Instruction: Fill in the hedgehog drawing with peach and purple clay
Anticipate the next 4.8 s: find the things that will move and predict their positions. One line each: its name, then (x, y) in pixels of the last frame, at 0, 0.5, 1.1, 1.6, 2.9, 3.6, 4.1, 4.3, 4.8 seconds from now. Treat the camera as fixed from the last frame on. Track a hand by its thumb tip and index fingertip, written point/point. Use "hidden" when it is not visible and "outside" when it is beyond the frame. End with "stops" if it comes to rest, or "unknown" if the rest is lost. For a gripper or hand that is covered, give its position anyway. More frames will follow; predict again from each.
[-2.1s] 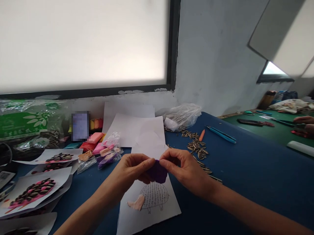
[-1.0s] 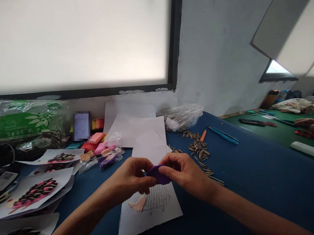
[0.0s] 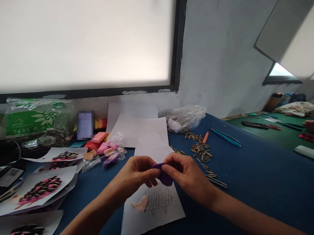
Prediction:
flattened purple clay piece: (165, 174) (163, 175) (162, 190) (165, 181) (172, 183) (175, 183) (174, 181) (176, 177) (178, 170)
small clear bag of purple clay: (111, 160) hidden hidden (126, 154) (150, 175) (151, 171) (152, 168) (151, 166) (152, 165)
left hand: (165, 170)/(159, 174) (142, 156)/(143, 158) (107, 162)/(111, 158) (127, 161)/(129, 153) (156, 169)/(153, 177) (157, 160)/(152, 169) (156, 160)/(152, 161) (156, 165)/(154, 158) (156, 161)/(154, 158)
right hand: (159, 166)/(161, 172) (158, 167)/(163, 173) (154, 182)/(156, 188) (157, 170)/(155, 177) (156, 175)/(156, 175) (157, 172)/(163, 174) (156, 170)/(162, 168) (158, 166)/(163, 166) (162, 165)/(160, 164)

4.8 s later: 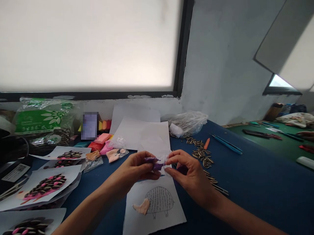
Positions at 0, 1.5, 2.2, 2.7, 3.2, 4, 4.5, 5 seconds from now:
flattened purple clay piece: (181, 174) (176, 184) (176, 185) (177, 182) (178, 189) (177, 182) (169, 181) (166, 182)
small clear bag of purple clay: (157, 166) (158, 166) (158, 168) (156, 169) (142, 168) (132, 168) stops
left hand: (160, 164)/(157, 161) (161, 168)/(155, 162) (161, 171)/(159, 161) (165, 172)/(162, 165) (145, 166)/(148, 158) (169, 175)/(168, 179) (164, 166)/(163, 167) (167, 168)/(166, 172)
right hand: (165, 168)/(163, 167) (163, 172)/(162, 172) (162, 172)/(162, 173) (164, 177)/(157, 180) (161, 170)/(158, 172) (160, 175)/(160, 175) (165, 178)/(162, 164) (162, 181)/(160, 163)

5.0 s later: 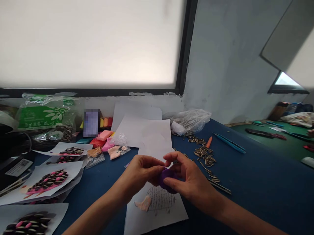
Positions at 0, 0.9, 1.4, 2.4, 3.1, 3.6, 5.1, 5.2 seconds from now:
flattened purple clay piece: (168, 180) (169, 178) (165, 188) (167, 187) (169, 191) (167, 192) (163, 187) (163, 188)
left hand: (169, 166)/(167, 170) (170, 169)/(171, 175) (168, 184)/(167, 181) (172, 198)/(169, 191) (176, 195)/(166, 205) (172, 196)/(169, 198) (168, 180)/(165, 188) (170, 181)/(166, 188)
right hand: (163, 178)/(162, 161) (165, 172)/(161, 166) (160, 181)/(158, 184) (162, 184)/(161, 189) (158, 191)/(157, 191) (160, 183)/(164, 193) (164, 175)/(156, 172) (163, 178)/(152, 179)

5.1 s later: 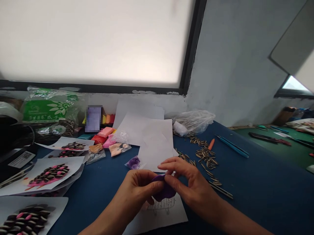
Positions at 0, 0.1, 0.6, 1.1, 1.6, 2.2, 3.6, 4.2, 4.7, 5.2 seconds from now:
flattened purple clay piece: (163, 187) (163, 188) (162, 183) (162, 180) (162, 178) (160, 181) stops
left hand: (170, 181)/(165, 189) (171, 182)/(167, 189) (169, 175)/(163, 183) (169, 164)/(166, 175) (170, 186)/(166, 179) (170, 179)/(165, 182) (169, 170)/(167, 181) (170, 167)/(168, 181) (168, 163)/(164, 175) (171, 171)/(166, 178)
right hand: (165, 176)/(157, 172) (164, 179)/(153, 179) (165, 173)/(158, 171) (162, 175)/(162, 177) (167, 166)/(161, 165) (163, 170)/(164, 176) (166, 174)/(154, 163) (167, 167)/(161, 164) (162, 173)/(165, 176) (166, 171)/(158, 167)

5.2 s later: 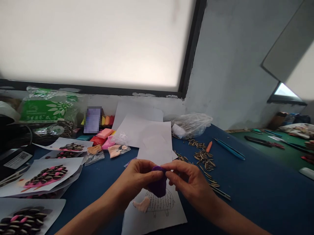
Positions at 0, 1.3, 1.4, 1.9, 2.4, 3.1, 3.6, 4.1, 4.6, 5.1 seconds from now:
flattened purple clay piece: (158, 181) (160, 185) (161, 186) (160, 187) (162, 189) (160, 190) (161, 188) (163, 187) (164, 185) (164, 189)
left hand: (171, 171)/(165, 179) (174, 185)/(165, 184) (174, 187)/(165, 186) (167, 188)/(159, 185) (166, 186)/(160, 187) (163, 184)/(160, 189) (161, 180)/(157, 185) (163, 187)/(158, 180) (163, 193)/(158, 185) (148, 176)/(148, 174)
right hand: (166, 171)/(158, 168) (162, 177)/(159, 177) (162, 176)/(160, 180) (161, 173)/(162, 183) (162, 173)/(162, 186) (162, 181)/(152, 179) (160, 178)/(155, 180) (158, 185)/(159, 185) (159, 192)/(159, 184) (163, 183)/(160, 184)

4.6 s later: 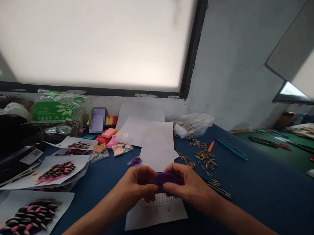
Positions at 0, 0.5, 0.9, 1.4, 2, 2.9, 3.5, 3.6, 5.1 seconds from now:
flattened purple clay piece: (166, 182) (166, 186) (163, 192) (161, 196) (163, 195) (163, 181) (163, 180) (163, 180) (165, 177)
left hand: (165, 190)/(159, 182) (150, 174)/(150, 172) (143, 182)/(152, 181) (146, 181)/(152, 181) (146, 181)/(152, 179) (171, 180)/(169, 181) (171, 170)/(169, 178) (171, 168)/(169, 179) (168, 166)/(169, 173)
right hand: (161, 189)/(160, 181) (165, 180)/(162, 182) (165, 189)/(161, 189) (166, 192)/(161, 191) (162, 184)/(157, 185) (167, 172)/(158, 169) (168, 169)/(158, 165) (168, 169)/(157, 164) (168, 168)/(161, 162)

